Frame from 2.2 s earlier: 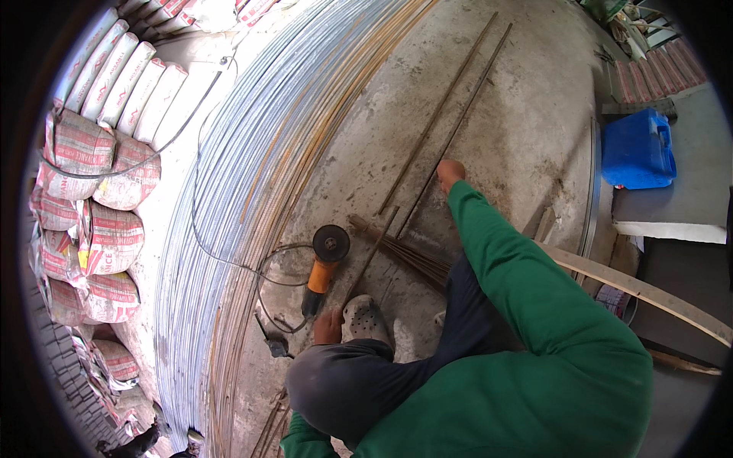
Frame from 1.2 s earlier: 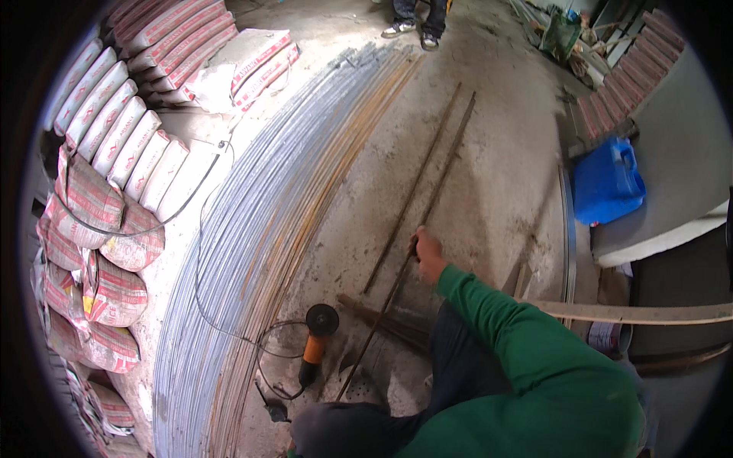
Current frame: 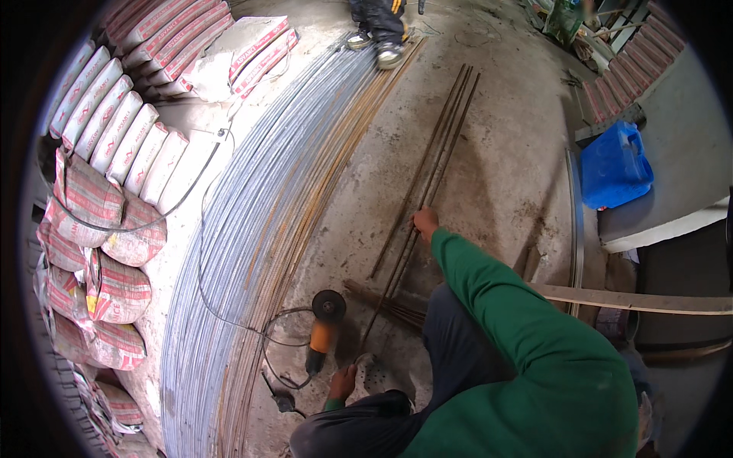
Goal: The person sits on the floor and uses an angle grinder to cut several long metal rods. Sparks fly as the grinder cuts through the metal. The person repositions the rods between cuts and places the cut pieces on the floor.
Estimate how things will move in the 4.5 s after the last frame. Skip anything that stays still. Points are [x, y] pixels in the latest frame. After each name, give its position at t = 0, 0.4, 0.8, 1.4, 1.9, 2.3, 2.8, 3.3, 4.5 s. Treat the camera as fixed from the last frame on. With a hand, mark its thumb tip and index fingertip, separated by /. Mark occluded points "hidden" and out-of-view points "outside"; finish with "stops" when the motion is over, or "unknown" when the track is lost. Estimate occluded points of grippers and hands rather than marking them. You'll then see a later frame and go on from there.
left hand: [353, 367]/[353, 371] [352, 363]/[352, 367] [355, 356]/[356, 360] [353, 356]/[352, 359] [354, 351]/[352, 355] [351, 352]/[350, 358] [350, 350]/[350, 356] [347, 355]/[342, 357] [249, 430]/[247, 427]
right hand: [416, 214]/[421, 206] [413, 212]/[418, 205] [418, 205]/[421, 201] [411, 205]/[413, 211] [412, 200]/[414, 207] [410, 203]/[415, 198] [413, 202]/[416, 203] [434, 241]/[437, 246] [423, 262]/[424, 262]

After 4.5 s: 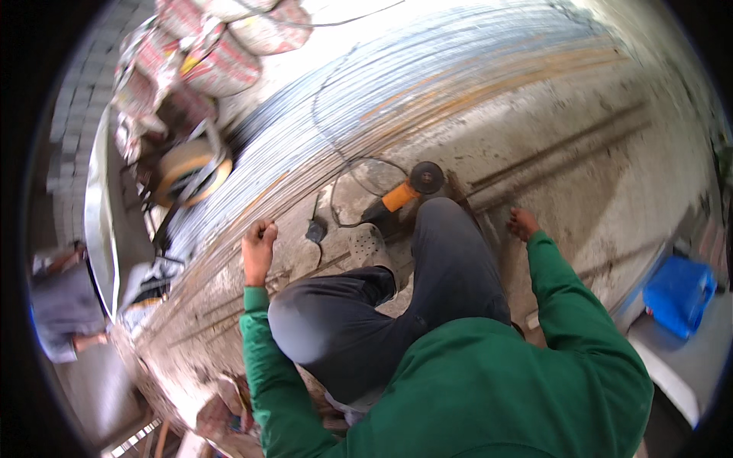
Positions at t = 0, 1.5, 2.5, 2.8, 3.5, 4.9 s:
orange and black angle grinder: [400, 197] [408, 122] [521, 106] [543, 99] [550, 103] [583, 158]
left hand: [274, 229]/[273, 226] [413, 147]/[400, 129] [515, 143]/[503, 100] [522, 146]/[500, 125] [495, 170]/[496, 131] [434, 216]/[456, 172]
right hand: [512, 210]/[511, 211] [507, 203]/[506, 206] [527, 97]/[507, 80] [556, 84]/[533, 71] [554, 91]/[543, 84] [589, 153]/[571, 139]

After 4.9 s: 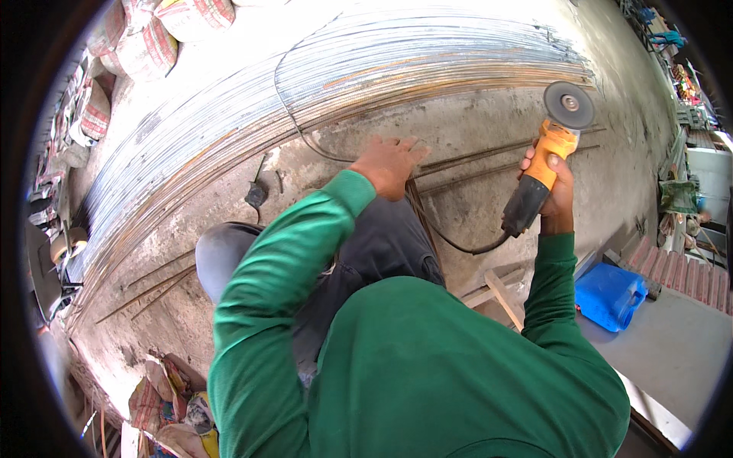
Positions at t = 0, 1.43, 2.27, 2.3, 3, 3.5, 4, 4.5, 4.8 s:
orange and black angle grinder: [547, 160] [462, 198] [460, 202] [460, 202] [458, 198] stops
left hand: [396, 189]/[423, 151] [337, 213]/[327, 198] [335, 197]/[335, 164] [335, 197]/[335, 163] [332, 192]/[333, 158] [332, 191]/[334, 157] [334, 189]/[335, 153] [336, 185]/[338, 148] [337, 184]/[338, 146]
right hand: [554, 157]/[538, 143] [454, 209]/[458, 206] [452, 212]/[457, 209] [452, 211]/[457, 209] [450, 208]/[455, 205] stops

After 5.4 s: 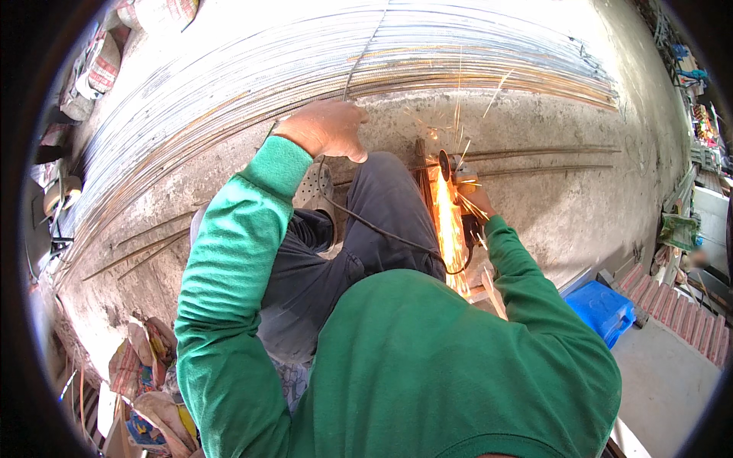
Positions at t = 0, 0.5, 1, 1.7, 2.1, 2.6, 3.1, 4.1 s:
right hand: [457, 201]/[461, 200] [457, 198]/[460, 198] [457, 195]/[462, 195] [461, 203]/[462, 201] [464, 199]/[465, 195] [471, 188]/[466, 187] stops

